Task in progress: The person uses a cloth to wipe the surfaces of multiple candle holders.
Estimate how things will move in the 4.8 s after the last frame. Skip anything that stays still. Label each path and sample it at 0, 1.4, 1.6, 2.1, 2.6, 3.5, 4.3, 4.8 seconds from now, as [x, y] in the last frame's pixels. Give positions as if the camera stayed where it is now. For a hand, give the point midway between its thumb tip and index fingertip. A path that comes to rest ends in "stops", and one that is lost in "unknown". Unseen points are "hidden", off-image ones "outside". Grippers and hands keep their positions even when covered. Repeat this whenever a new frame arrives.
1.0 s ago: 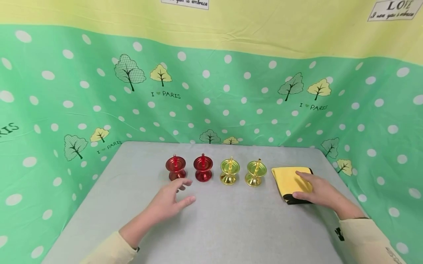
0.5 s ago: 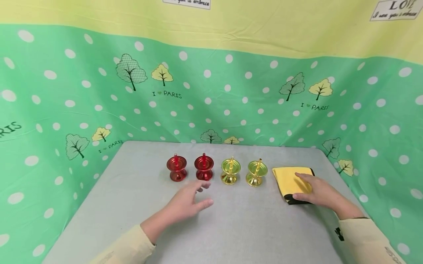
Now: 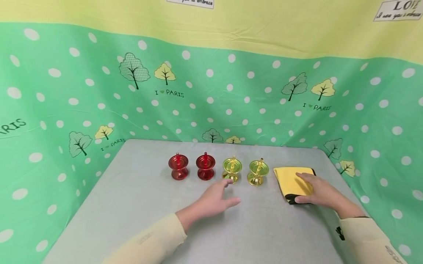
gold candle holder: [257, 172] [257, 172] [257, 172] [259, 171] [262, 173] [218, 173] stops
yellow cloth with black trim: [295, 183] [295, 183] [295, 183] [297, 182] [300, 179] [284, 174] [256, 189] [241, 187]
left hand: [235, 190] [259, 166] [259, 166] [259, 167] [264, 169] [222, 176] [220, 172] [223, 176]
right hand: [295, 191] [294, 191] [293, 181] [287, 182] [298, 176] [285, 167] [250, 177] [233, 182]

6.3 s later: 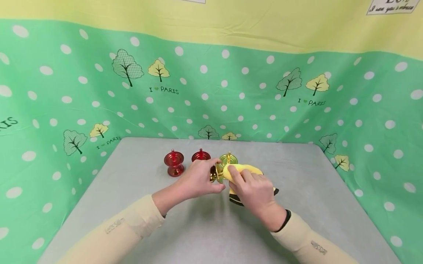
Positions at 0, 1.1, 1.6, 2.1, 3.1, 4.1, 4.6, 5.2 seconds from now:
yellow cloth with black trim: [243, 181] [242, 193] [237, 195] [237, 198] [242, 199] [240, 195] [235, 202] [232, 196]
right hand: [229, 173] [233, 181] [225, 189] [224, 189] [227, 188] [233, 181] [225, 188] [221, 183]

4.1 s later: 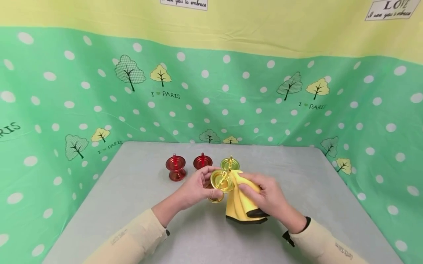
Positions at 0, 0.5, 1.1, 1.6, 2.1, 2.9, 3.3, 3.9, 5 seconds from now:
yellow cloth with black trim: [243, 199] [238, 206] [234, 200] [241, 194] [240, 196] [238, 197] [241, 203] stops
right hand: [236, 184] [228, 192] [224, 186] [232, 182] [226, 185] [225, 186] [224, 191] [227, 187] [229, 187]

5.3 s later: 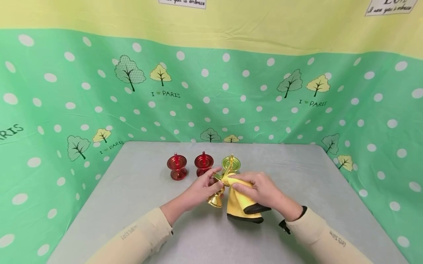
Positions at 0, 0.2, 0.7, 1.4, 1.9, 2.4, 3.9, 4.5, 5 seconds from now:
yellow cloth with black trim: [243, 200] [243, 199] [243, 197] [233, 201] [236, 198] [237, 197] [241, 195] [236, 198] [238, 194]

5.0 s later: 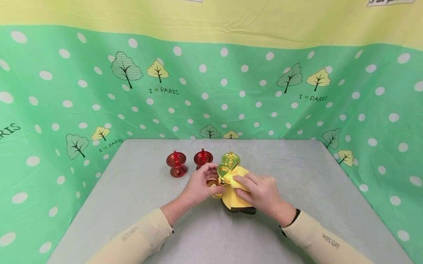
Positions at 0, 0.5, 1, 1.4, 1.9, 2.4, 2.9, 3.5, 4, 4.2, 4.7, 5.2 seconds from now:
gold candle holder: [221, 180] [223, 175] [221, 173] [222, 177] [223, 181] [223, 173] stops
yellow cloth with black trim: [237, 191] [243, 185] [237, 190] [240, 185] [241, 185] [240, 181] [241, 177] [241, 184] stops
right hand: [233, 184] [239, 176] [229, 177] [233, 176] [234, 176] [234, 174] [230, 180] [229, 181] [230, 179] stops

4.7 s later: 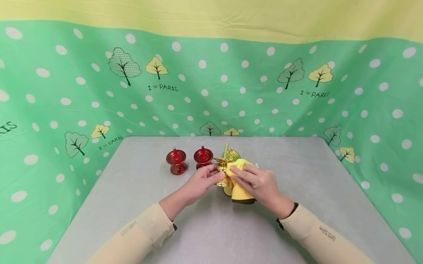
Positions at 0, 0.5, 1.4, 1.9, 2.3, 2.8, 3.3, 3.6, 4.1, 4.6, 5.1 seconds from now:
right hand: [229, 175] [228, 175] [229, 172] [227, 173] [233, 172] [226, 174] [233, 171] [229, 174] [231, 170] [228, 173] [234, 168]

